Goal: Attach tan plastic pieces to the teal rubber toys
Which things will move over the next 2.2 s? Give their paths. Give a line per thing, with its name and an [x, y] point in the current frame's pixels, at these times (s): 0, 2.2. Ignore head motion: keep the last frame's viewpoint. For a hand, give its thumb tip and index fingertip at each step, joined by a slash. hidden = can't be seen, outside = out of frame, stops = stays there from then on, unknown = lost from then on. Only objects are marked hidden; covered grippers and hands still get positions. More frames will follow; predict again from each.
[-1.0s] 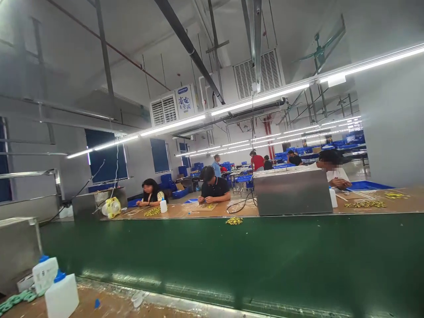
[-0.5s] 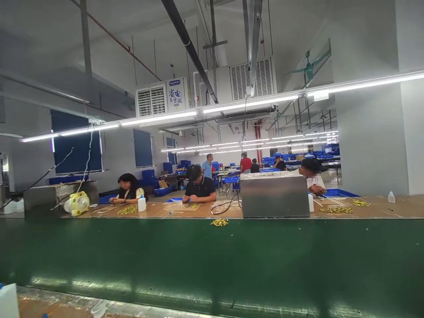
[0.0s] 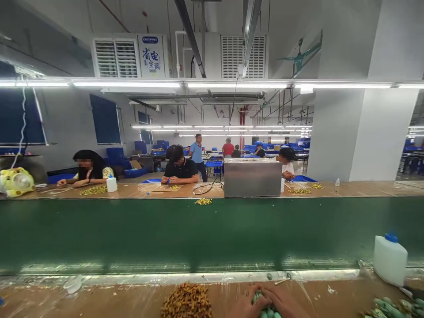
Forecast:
pile of teal rubber toys: [266, 308] outside
right hand: outside/[255, 293] outside/[265, 316]

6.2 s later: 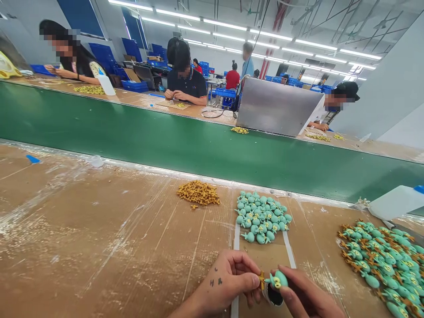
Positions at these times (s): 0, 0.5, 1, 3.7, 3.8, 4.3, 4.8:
teal rubber toy: hidden hidden [319, 260] [357, 255] stops
tan plastic piece: [262, 281] [261, 277] [308, 254] [348, 247] stops
teal rubber toy: hidden hidden hidden hidden [278, 277] [267, 271] [270, 268]
left hand: [265, 280]/[257, 277] [258, 274]/[253, 274] [244, 248]/[243, 232] [255, 272]/[248, 264] [253, 269]/[247, 264] [252, 267]/[248, 265] [253, 266]/[250, 261]

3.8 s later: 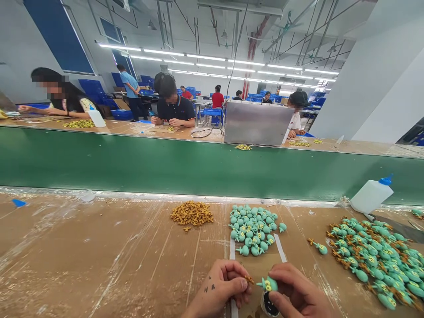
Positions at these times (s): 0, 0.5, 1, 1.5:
teal rubber toy: [270, 284] [262, 282] [263, 279] hidden
left hand: [248, 282]/[245, 279] [247, 281]/[246, 280] [247, 279]/[247, 276] [245, 271]/[244, 268]
right hand: [276, 291]/[271, 278] [263, 290]/[258, 276] [267, 284]/[260, 273] [310, 245]/[307, 242]

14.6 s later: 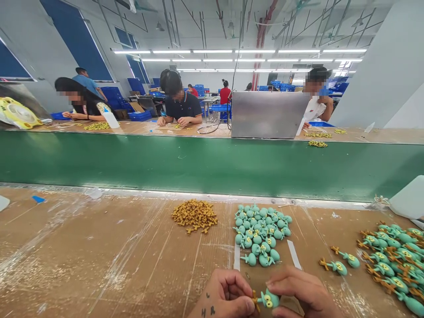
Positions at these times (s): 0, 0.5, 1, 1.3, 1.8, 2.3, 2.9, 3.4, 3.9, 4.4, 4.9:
teal rubber toy: [270, 299] [310, 245] stops
tan plastic piece: [256, 301] [299, 245] stops
teal rubber toy: hidden [274, 255] [274, 257] [285, 259] [289, 263] [291, 266] [288, 268] [290, 276] [282, 279] [273, 293] [285, 281]
tan plastic piece: hidden hidden [206, 234] [210, 238] [222, 250] hidden hidden hidden [225, 257] stops
left hand: [257, 303]/[250, 300] [196, 233]/[201, 230] [199, 235]/[205, 238] [203, 237]/[208, 243] [217, 249]/[227, 250] [222, 256]/[227, 263] [221, 259]/[225, 266] [222, 258]/[231, 259] [224, 257]/[233, 260] [227, 256]/[234, 258] [229, 259]/[227, 258]
right hand: outside/[269, 293] [314, 248]/[309, 240] [279, 260]/[267, 259] [284, 265]/[277, 260] [297, 259]/[286, 255] [305, 274]/[288, 256] [299, 274]/[282, 257] [301, 282]/[281, 265] [277, 295]/[270, 270] [275, 309]/[260, 279] [291, 292]/[280, 272]

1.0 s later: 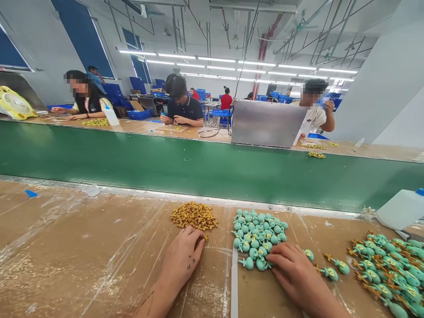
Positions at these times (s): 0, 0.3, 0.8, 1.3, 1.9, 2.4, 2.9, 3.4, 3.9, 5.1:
teal rubber toy: [270, 262] [281, 264] [286, 267] [288, 270] [285, 272] [287, 279] [279, 283] [269, 298] [283, 284] [284, 302]
tan plastic piece: [205, 237] [209, 242] [221, 253] hidden hidden hidden [223, 260] [225, 258] [226, 259] [249, 297]
left hand: [199, 238]/[203, 241] [202, 240]/[207, 246] [216, 252]/[226, 253] [221, 259]/[225, 267] [219, 263]/[223, 269] [221, 261]/[229, 263] [223, 260]/[231, 264] [226, 260]/[233, 262] [228, 262]/[227, 261] [250, 309]/[246, 290]
right hand: [276, 265]/[265, 264] [281, 269]/[275, 265] [294, 261]/[284, 259] [302, 276]/[286, 260] [296, 276]/[280, 260] [298, 283]/[279, 268] [274, 298]/[269, 273] [272, 313]/[258, 283] [288, 294]/[279, 274] [293, 317]/[287, 302]

